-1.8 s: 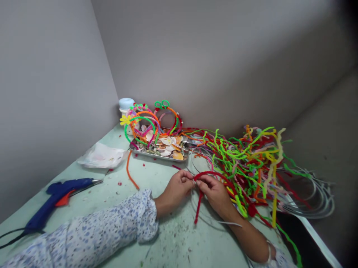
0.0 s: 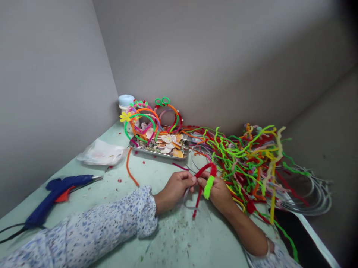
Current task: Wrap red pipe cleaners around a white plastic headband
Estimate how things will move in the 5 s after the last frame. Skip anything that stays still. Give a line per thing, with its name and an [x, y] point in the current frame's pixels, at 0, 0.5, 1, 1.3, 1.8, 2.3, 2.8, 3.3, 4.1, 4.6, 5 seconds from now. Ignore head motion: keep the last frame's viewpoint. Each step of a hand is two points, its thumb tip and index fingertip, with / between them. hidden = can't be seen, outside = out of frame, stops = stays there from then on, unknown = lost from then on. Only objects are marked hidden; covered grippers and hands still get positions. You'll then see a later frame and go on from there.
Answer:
white plastic headband: [186, 201] [184, 193] [187, 202] [196, 212] [213, 205] [212, 207] [210, 207] [207, 211] [205, 216] [205, 219] [204, 219]
red pipe cleaner: [200, 173] [200, 190] [198, 172] [201, 174] [204, 175] [203, 176] [201, 174] [201, 176] stops
left hand: [198, 179]/[195, 185] [197, 179]/[196, 186] [196, 176]/[192, 182] [198, 177]/[195, 186] [199, 178]/[198, 182] [202, 181]/[197, 189] [202, 183]/[198, 191] [197, 188]/[195, 193] [195, 189]/[192, 194] stops
right hand: [198, 178]/[197, 182] [198, 180]/[195, 181] [198, 177]/[199, 176] [204, 173]/[201, 177] [206, 173]/[203, 175] [204, 175]/[201, 177] [201, 175]/[198, 177] [198, 177]/[197, 183] [198, 179]/[195, 183] [196, 181]/[193, 182] [196, 182]/[192, 181]

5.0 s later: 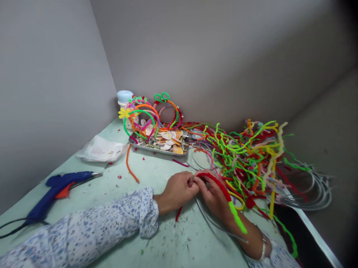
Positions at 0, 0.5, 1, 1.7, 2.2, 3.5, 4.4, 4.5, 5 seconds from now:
white plastic headband: [205, 214] [206, 210] [209, 206] [211, 206] [211, 207] [210, 209] [210, 210] [210, 211] [208, 212]
left hand: [195, 184]/[191, 188] [194, 180]/[194, 188] [199, 183]/[200, 188] [204, 181]/[196, 188] [204, 180]/[197, 187] [198, 183]/[195, 189] stops
right hand: [197, 179]/[192, 177] [200, 174]/[198, 178] [203, 172]/[200, 177] [203, 171]/[200, 172] [203, 170]/[200, 172] [199, 172]/[198, 177] stops

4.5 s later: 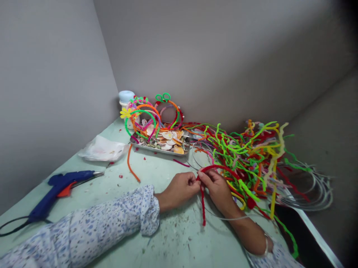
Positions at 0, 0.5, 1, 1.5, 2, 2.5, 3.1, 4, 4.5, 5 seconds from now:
white plastic headband: [210, 211] [208, 212] [206, 215] [205, 218] [206, 215] [206, 216] [207, 208] [207, 209] [209, 206] [213, 203]
left hand: [198, 184]/[194, 189] [196, 184]/[194, 188] [196, 184]/[193, 188] [196, 184]/[192, 189] [198, 186]/[194, 188] [197, 187]/[195, 187] [199, 184]/[205, 185] [208, 184]/[205, 188] [199, 185]/[201, 182] [203, 177]/[209, 186]
right hand: [200, 172]/[198, 177] [199, 173]/[198, 178] [198, 174]/[197, 180] [199, 175]/[196, 178] [201, 171]/[199, 177] [202, 170]/[200, 177] [206, 168]/[204, 173] stops

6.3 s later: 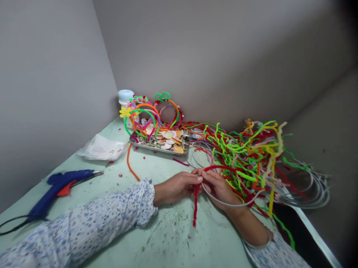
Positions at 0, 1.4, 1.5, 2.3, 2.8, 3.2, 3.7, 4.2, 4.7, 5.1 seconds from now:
white plastic headband: [215, 198] [211, 206] [210, 206] [205, 207] [203, 201] [201, 201] [200, 203] [199, 202] [199, 203] [197, 204]
left hand: [204, 180]/[206, 191] [202, 183]/[204, 191] [202, 183]/[204, 191] [201, 182]/[202, 189] [195, 177]/[197, 179] [193, 175]/[197, 176] [196, 173]/[200, 175] [197, 173]/[197, 176] [197, 174]/[194, 178] [193, 174]/[194, 179]
right hand: [202, 172]/[196, 174] [202, 172]/[198, 175] [202, 171]/[198, 175] [202, 172]/[199, 176] [201, 167]/[198, 170] [202, 164]/[198, 165] [203, 165]/[199, 166] [203, 166]/[199, 166] stops

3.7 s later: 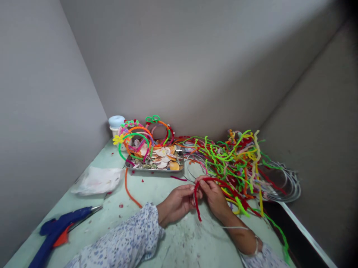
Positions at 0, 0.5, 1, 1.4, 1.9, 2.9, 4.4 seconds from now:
white plastic headband: [204, 219] [203, 219] [203, 219] [201, 221] [195, 215] [196, 220] [195, 225]
red pipe cleaner: [199, 182] [198, 184] [197, 185] [196, 185] [191, 181] [193, 182] [194, 183]
left hand: [195, 190]/[199, 191] [196, 190]/[197, 193] [196, 190]/[194, 195] [193, 190]/[194, 195] [187, 187]/[187, 191] [188, 188]/[187, 192] [186, 191]/[186, 192]
right hand: [200, 181]/[197, 181] [200, 181]/[197, 181] [199, 181]/[196, 182] [198, 181]/[195, 184] [193, 177]/[191, 184] [194, 178]/[192, 184] [192, 183]/[191, 189]

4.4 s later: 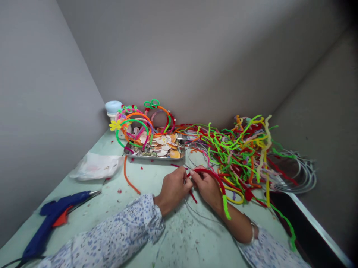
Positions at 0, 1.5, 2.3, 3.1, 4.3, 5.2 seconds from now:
white plastic headband: [195, 212] [201, 204] [203, 204] [203, 206] [204, 203] [203, 208]
left hand: [187, 179]/[186, 180] [192, 173]/[194, 177] [195, 175]/[196, 180] [199, 176]/[200, 187] [197, 180]/[197, 188] [196, 182]/[195, 188]
right hand: [192, 171]/[191, 176] [198, 166]/[198, 176] [197, 169]/[196, 175] [195, 171]/[193, 177] [193, 172]/[193, 175] [193, 174]/[193, 177]

